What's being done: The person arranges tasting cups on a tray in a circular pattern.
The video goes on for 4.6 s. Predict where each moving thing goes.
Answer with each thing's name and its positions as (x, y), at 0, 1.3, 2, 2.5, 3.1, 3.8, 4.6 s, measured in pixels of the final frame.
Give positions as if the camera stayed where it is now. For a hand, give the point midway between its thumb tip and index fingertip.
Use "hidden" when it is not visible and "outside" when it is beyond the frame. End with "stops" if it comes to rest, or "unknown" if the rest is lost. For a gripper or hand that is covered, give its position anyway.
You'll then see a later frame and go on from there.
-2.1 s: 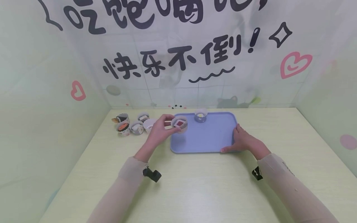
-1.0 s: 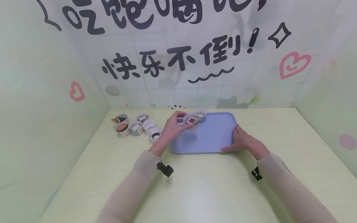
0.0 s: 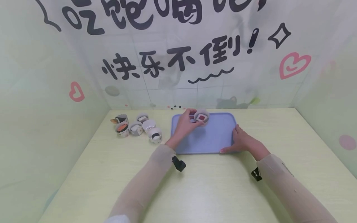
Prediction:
tasting cup with red-centered sushi roll: (201, 118) (210, 120) stops
left hand: (195, 116) (206, 118) (203, 115) (199, 113) (198, 113) (195, 112) (186, 115)

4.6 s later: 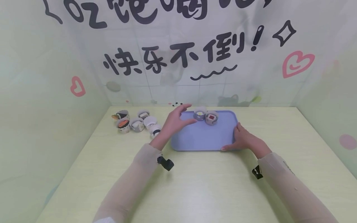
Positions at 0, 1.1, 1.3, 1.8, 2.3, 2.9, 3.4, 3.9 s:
left hand: (189, 112) (173, 116) (169, 118) (161, 120) (155, 124) (148, 128) (149, 129) (149, 131)

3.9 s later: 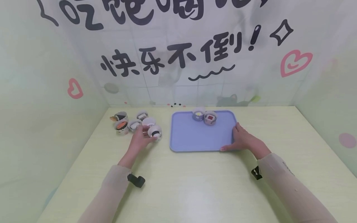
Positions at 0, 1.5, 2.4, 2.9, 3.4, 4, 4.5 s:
tasting cup with black-banded white sushi: (155, 133) (167, 129) (185, 128) (200, 129) (208, 129) (212, 127) (213, 125)
left hand: (147, 132) (159, 127) (178, 126) (193, 127) (202, 128) (205, 125) (206, 125)

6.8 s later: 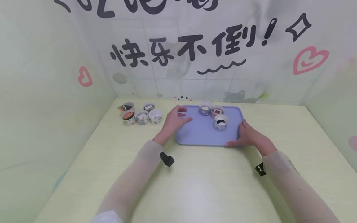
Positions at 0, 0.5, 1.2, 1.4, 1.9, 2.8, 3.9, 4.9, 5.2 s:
tasting cup with orange roe sushi: (129, 117) (129, 117) (129, 117) (129, 117) (129, 117) (129, 116) (127, 115) (141, 112) (151, 113)
left hand: (184, 113) (165, 112) (139, 110) (134, 110) (123, 110) (123, 116) (121, 114) (135, 110) (145, 113)

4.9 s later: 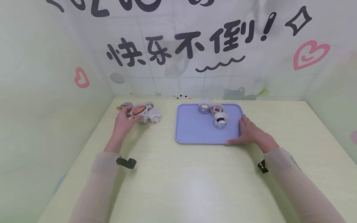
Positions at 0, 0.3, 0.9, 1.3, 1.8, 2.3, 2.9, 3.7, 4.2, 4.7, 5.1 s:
tasting cup with orange roe sushi: (139, 112) (150, 113) (170, 118) (181, 121) (194, 125) (205, 128) (211, 128) (218, 129) stops
left hand: (133, 110) (144, 113) (164, 117) (175, 120) (188, 124) (200, 127) (206, 127) (213, 129) (214, 130) (211, 129) (207, 127)

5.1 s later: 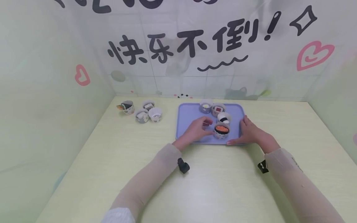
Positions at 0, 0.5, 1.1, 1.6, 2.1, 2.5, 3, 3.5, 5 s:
left hand: (208, 127) (203, 125) (197, 124) (190, 122) (178, 119) (167, 115) (154, 111) (144, 108) (136, 112)

